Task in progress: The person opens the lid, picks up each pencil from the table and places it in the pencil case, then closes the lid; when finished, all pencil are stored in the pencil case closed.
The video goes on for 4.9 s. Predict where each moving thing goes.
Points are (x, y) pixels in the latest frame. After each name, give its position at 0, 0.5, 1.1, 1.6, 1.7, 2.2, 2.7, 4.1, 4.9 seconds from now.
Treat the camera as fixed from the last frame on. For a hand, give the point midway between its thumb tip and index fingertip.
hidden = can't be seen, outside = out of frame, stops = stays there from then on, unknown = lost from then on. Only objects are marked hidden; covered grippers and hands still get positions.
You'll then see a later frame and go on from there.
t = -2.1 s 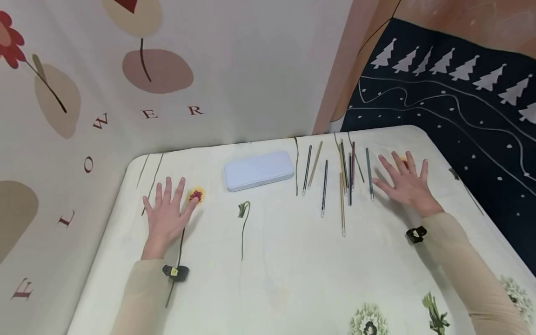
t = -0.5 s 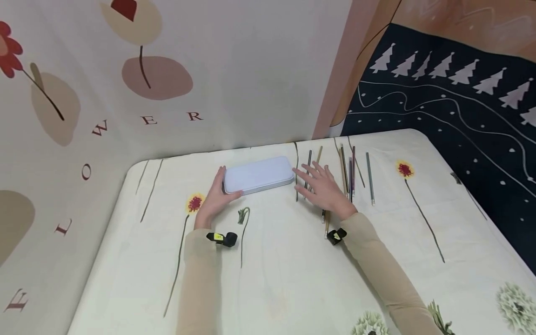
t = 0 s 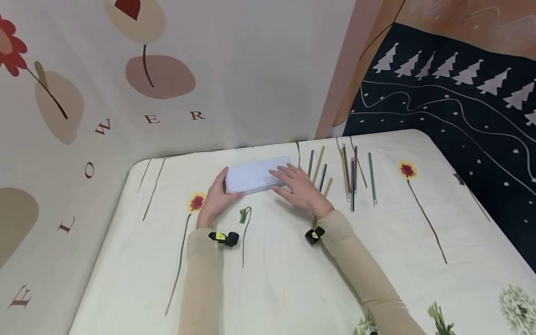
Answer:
right hand: (264, 180) (256, 179) (257, 175) (258, 176) (258, 176) (258, 176) (260, 176) (274, 159) (271, 143)

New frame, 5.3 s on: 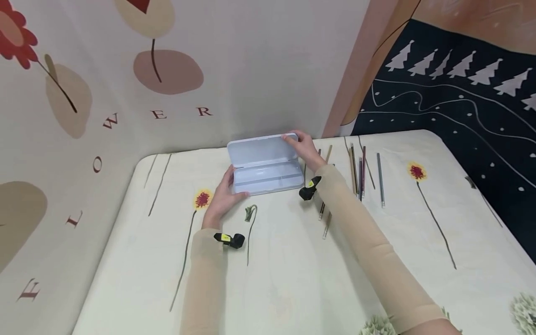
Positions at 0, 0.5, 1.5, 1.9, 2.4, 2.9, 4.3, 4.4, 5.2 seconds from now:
right hand: (276, 135) (284, 135) (330, 143) (345, 147) (363, 156) (371, 171) (377, 173) stops

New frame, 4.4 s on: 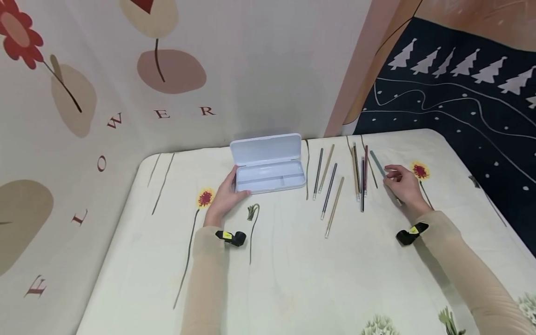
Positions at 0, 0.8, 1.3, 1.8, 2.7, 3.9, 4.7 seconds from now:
green pencil: (383, 172) (383, 167) (361, 167) (343, 165) (312, 167) (268, 168) (260, 168)
right hand: (380, 173) (380, 169) (365, 169) (345, 166) (314, 170) (272, 167) (262, 169)

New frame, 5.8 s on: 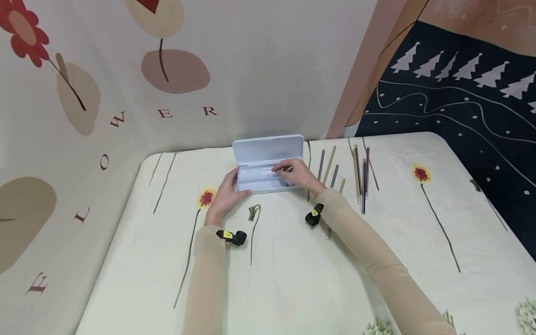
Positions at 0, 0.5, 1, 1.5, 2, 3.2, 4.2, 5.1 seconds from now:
right hand: (268, 171) (273, 170) (285, 176) (298, 179) (322, 177) (362, 173) stops

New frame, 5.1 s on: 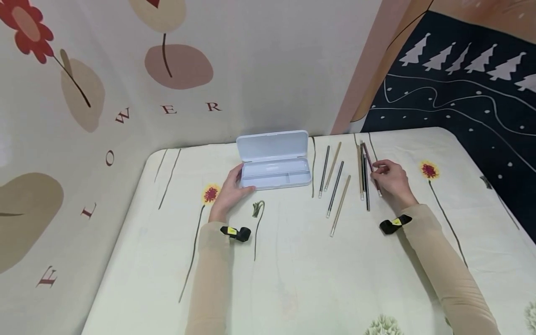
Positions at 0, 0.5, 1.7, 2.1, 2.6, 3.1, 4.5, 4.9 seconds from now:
red pencil: (372, 168) (373, 168) (348, 166) (334, 168) (320, 167) (302, 166) (269, 168) (271, 172)
right hand: (367, 169) (370, 168) (350, 170) (341, 173) (326, 172) (309, 170) (276, 167) (276, 167)

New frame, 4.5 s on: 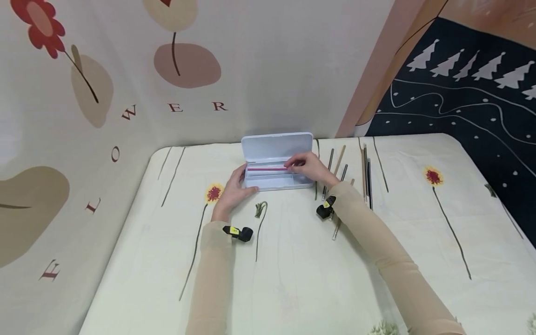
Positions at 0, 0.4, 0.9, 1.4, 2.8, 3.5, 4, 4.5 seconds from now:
right hand: (280, 168) (280, 168) (284, 166) (294, 168) (340, 172) (363, 172) stops

